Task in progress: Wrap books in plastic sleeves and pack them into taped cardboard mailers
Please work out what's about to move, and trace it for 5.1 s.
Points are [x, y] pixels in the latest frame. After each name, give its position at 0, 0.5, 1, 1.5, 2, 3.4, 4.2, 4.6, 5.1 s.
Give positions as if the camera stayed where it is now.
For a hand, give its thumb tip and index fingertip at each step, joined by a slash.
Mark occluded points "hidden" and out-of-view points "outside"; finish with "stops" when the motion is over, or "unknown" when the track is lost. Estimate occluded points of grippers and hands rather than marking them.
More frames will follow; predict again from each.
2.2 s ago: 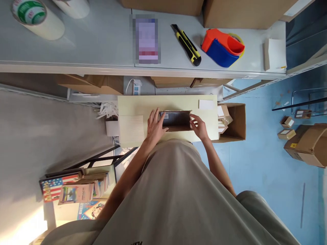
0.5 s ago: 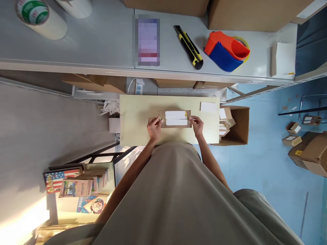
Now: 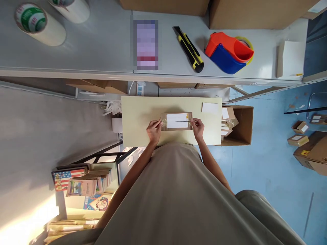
small cardboard mailer box: [177, 121] [177, 121] [176, 118] [176, 118] [176, 118] [176, 118] [176, 118] [176, 118] [171, 119]
orange and blue tape dispenser: [229, 52] [229, 52] [229, 52] [228, 55] [201, 112] hidden [151, 132] [147, 132] [145, 132]
left hand: [162, 121]/[162, 121] [162, 120]/[161, 120] [171, 99]/[171, 94] [215, 81]/[217, 76] [184, 125]/[178, 107] [141, 119]/[147, 120] [160, 121]/[162, 123] [163, 122]/[162, 120] [166, 129]/[163, 106]
right hand: [192, 119]/[191, 120] [192, 119]/[191, 120] [215, 97]/[215, 92] [219, 64]/[225, 57] [198, 121]/[199, 113] unknown

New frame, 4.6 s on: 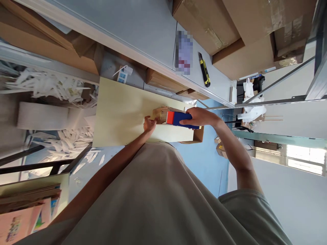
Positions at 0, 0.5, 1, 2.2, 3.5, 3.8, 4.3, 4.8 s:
small cardboard mailer box: [163, 116] [167, 117] [167, 117] [173, 122] stops
orange and blue tape dispenser: [182, 119] [180, 119] [183, 118] [190, 124] [191, 126] [192, 127] [226, 95] [219, 84]
left hand: [157, 118]/[153, 117] [170, 123]/[169, 103] [163, 120]/[162, 104] [160, 115]/[157, 115] [160, 116]/[155, 114] [161, 122]/[156, 117] [219, 104]/[224, 96] [193, 109]/[194, 101]
right hand: [176, 126]/[188, 123] [175, 127]/[186, 122] [179, 123]/[189, 122] [185, 127]/[189, 126] [187, 128]/[187, 126] [189, 129]/[190, 129] [221, 103]/[222, 97] [211, 96]/[211, 89]

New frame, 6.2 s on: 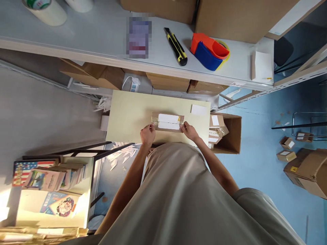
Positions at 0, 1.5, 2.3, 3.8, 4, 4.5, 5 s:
small cardboard mailer box: [168, 122] [170, 112] stops
white shipping label: [199, 110] [199, 110] [197, 110] [213, 111] [216, 116] [202, 119] [182, 116]
left hand: [153, 124]/[153, 125] [155, 120]/[151, 111] [191, 115]/[192, 112] [199, 116]/[205, 110] [200, 118]/[206, 110] [194, 127]/[191, 129] [174, 130]/[172, 132]
right hand: [180, 125]/[183, 129] [189, 123]/[186, 121] [204, 115]/[202, 116] [218, 110]/[215, 114] [224, 118]/[220, 121] [213, 118]/[210, 124] [194, 111]/[195, 119]

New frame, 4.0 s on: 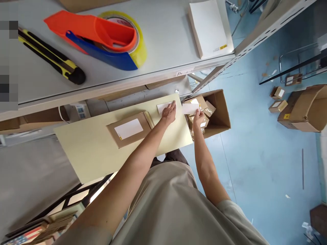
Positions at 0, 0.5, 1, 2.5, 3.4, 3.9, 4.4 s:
white shipping label: [191, 108] [163, 133] [133, 148] outside [3, 201] [54, 192] [72, 182]
left hand: [173, 117]/[177, 104] [158, 147]/[158, 147] [126, 174]/[130, 170] outside/[22, 217] [37, 175]/[34, 177] [7, 168]/[3, 162] [65, 187]/[76, 180]
right hand: [199, 107]/[196, 112] [176, 128]/[178, 132] [141, 139]/[152, 141] [14, 221]/[4, 226] [12, 210]/[33, 204] [59, 196]/[76, 191] [75, 191]/[82, 189]

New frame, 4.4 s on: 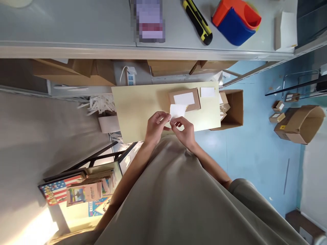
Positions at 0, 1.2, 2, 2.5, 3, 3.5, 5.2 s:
small cardboard mailer box: [184, 99] [184, 99] [184, 99] [184, 99] [184, 99] [184, 99] [188, 105]
white shipping label: [177, 112] [189, 111] [181, 100] [181, 100] [181, 100] [180, 99] [187, 105]
left hand: [172, 115]/[167, 117] [184, 113]/[178, 115] [174, 100]/[172, 103] [172, 101]/[172, 103] [172, 101]/[172, 103] [172, 101]/[173, 102] [179, 111]/[177, 107]
right hand: [171, 123]/[171, 124] [202, 111]/[201, 114] [191, 99]/[191, 103] [192, 98]/[192, 102] [188, 98]/[189, 99] [180, 100]/[181, 101] [183, 102]/[186, 110]

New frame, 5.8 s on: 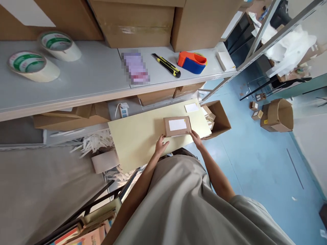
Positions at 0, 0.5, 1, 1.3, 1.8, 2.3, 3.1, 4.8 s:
small cardboard mailer box: [177, 126] [182, 139] [188, 139] [214, 120] [215, 110] [215, 110] hidden hidden
American flag cover book: [66, 238] [66, 238] [66, 238] [66, 238] [66, 238] [66, 238] [66, 238] outside
left hand: [170, 141]/[166, 133] [178, 138]/[174, 136] [198, 132]/[194, 130] [232, 112]/[228, 106] [225, 116]/[218, 113] [200, 138]/[199, 137] outside unknown
right hand: [190, 130]/[189, 130] [199, 133]/[196, 134] [219, 130]/[214, 132] [243, 120]/[237, 122] [243, 115]/[238, 116] [214, 117]/[208, 118] [133, 230]/[134, 216] [53, 234]/[57, 229]

